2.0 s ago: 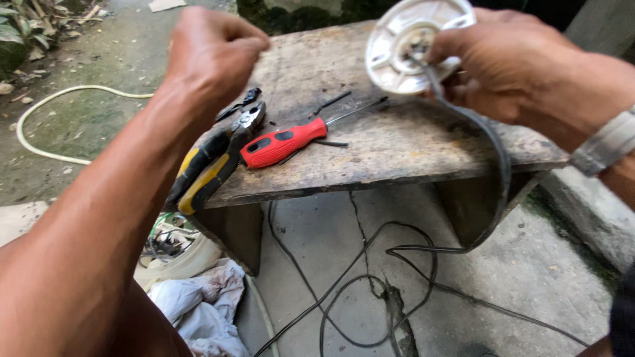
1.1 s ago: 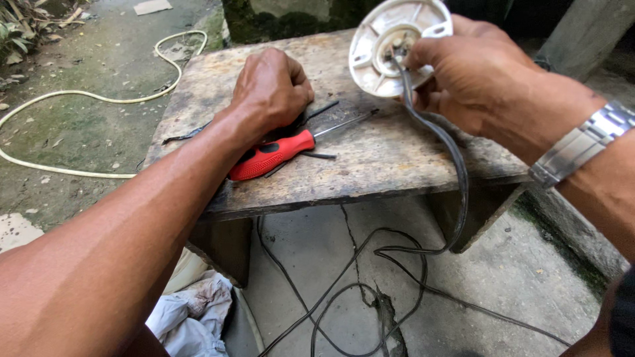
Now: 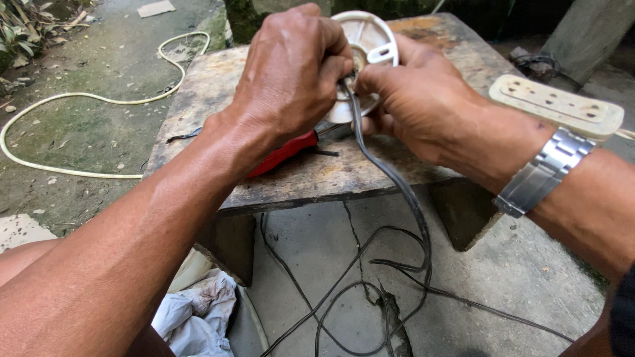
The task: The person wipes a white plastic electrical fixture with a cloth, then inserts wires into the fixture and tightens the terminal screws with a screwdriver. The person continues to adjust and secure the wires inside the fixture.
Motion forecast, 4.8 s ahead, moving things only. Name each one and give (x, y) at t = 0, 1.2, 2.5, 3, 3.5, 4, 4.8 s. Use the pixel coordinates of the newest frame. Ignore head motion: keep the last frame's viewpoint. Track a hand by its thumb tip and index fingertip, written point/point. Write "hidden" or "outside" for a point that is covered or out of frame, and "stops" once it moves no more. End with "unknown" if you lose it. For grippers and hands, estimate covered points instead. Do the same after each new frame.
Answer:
white round plastic light fixture: (363, 61) (362, 73) (359, 79) (360, 78) (361, 77) (359, 78) (346, 83)
left hand: (340, 54)/(338, 61) (344, 65)/(333, 74) (337, 71)/(334, 83) (330, 74)/(335, 87) (344, 75)/(335, 82) (340, 77)/(335, 85) (301, 55)/(317, 62)
right hand: (358, 83)/(348, 52) (354, 90)/(356, 89) (350, 98)/(356, 98) (350, 99)/(355, 97) (351, 96)/(356, 98) (352, 99)/(356, 98) (357, 94)/(360, 92)

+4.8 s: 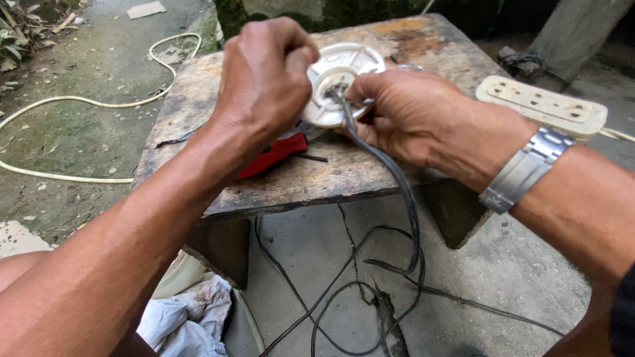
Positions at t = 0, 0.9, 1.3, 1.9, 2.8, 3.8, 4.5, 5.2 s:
white round plastic light fixture: (339, 84) (333, 24) (373, 32) (357, 71) (329, 94) (338, 90) stops
black electrical cord: (405, 186) (377, 185) (408, 173) (403, 179) (413, 193) (428, 193) stops
left hand: (294, 57)/(310, 64) (319, 63)/(337, 64) (314, 58)/(339, 48) (306, 59)/(311, 66) (314, 64)/(323, 56) (325, 69)/(329, 65) (327, 82)/(325, 78) (328, 87)/(326, 85)
right hand: (350, 95)/(353, 94) (371, 33)/(356, 26) (382, 53)/(376, 30) (366, 80)/(370, 69) (337, 103)/(342, 100) (332, 99)/(342, 102) (331, 102)/(340, 104) (328, 104)/(338, 107)

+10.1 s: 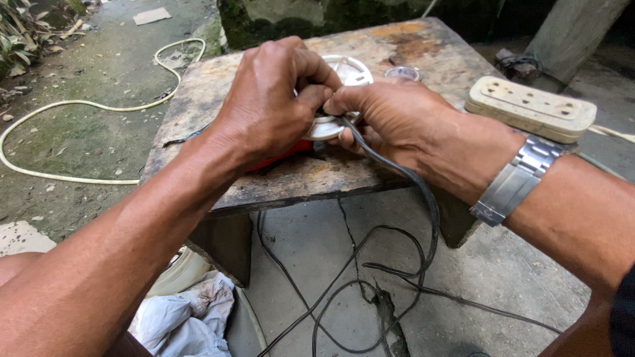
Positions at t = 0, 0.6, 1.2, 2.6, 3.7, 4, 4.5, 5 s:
white round plastic light fixture: (339, 88) (339, 88) (338, 87) (342, 82) (388, 57) (393, 61) (413, 71) (412, 78)
black electrical cord: (428, 192) (428, 192) (428, 192) (431, 190) (472, 167) (468, 168) (476, 179) (473, 187)
red-handled screwdriver: (293, 149) (293, 149) (293, 149) (293, 149) (291, 142) (288, 137) (271, 102) (307, 109)
left hand: (320, 90)/(326, 87) (325, 83)/(317, 84) (326, 82)/(315, 82) (329, 80)/(321, 81) (288, 158)/(280, 145) (278, 143)/(280, 141) (262, 96)/(256, 117) (323, 99)/(295, 124)
right hand: (331, 102)/(337, 102) (331, 97)/(335, 106) (330, 99)/(337, 103) (331, 94)/(338, 94) (393, 68)/(404, 50) (399, 72)/(408, 45) (418, 81)/(424, 59) (416, 95)/(425, 67)

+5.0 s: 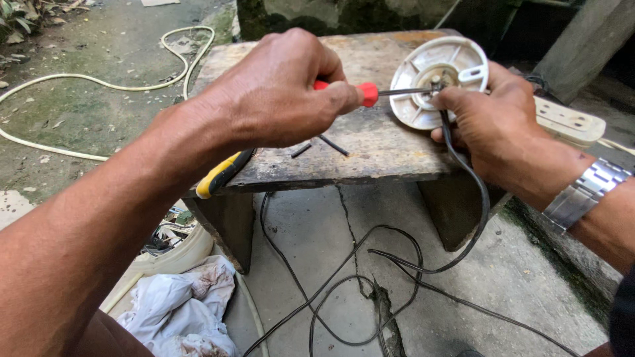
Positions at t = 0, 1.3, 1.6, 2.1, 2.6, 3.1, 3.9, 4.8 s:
red-handled screwdriver: (361, 94) (370, 93) (370, 93) (362, 97) (358, 78) (360, 82) (361, 72) (354, 75)
left hand: (362, 90)/(328, 112) (367, 89)/(333, 113) (368, 89)/(332, 113) (349, 80)/(340, 120) (351, 97)/(346, 85) (340, 96)/(351, 90) (361, 84)/(352, 64) (329, 31)/(339, 67)
right hand: (439, 98)/(449, 73) (439, 101)/(450, 69) (440, 100)/(452, 65) (438, 99)/(444, 62) (446, 94)/(450, 52) (446, 93)/(451, 53) (444, 92)/(453, 55) (449, 91)/(457, 54)

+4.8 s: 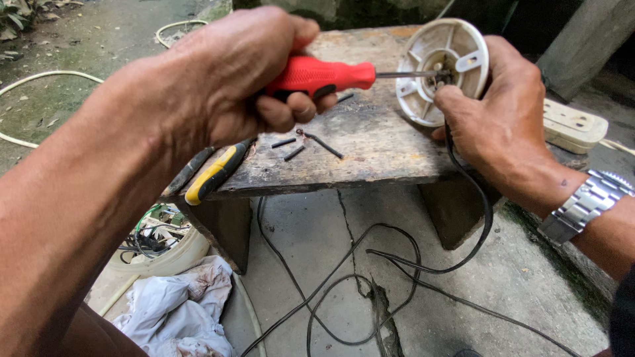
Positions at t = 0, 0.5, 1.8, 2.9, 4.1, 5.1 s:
black electrical cord: (487, 203) (490, 202) (510, 200) (500, 202) (488, 195) (489, 195)
red-handled screwdriver: (347, 75) (367, 65) (366, 87) (367, 99) (363, 97) (375, 97)
left hand: (321, 31)/(333, 67) (354, 64)/(365, 47) (354, 88)/(358, 93) (366, 95)/(356, 108) (371, 71)/(378, 91) (368, 104)/(365, 112)
right hand: (446, 90)/(454, 52) (447, 90)/(454, 54) (453, 88)/(456, 48) (446, 93)/(444, 51) (439, 85)/(437, 44) (438, 87)/(443, 38)

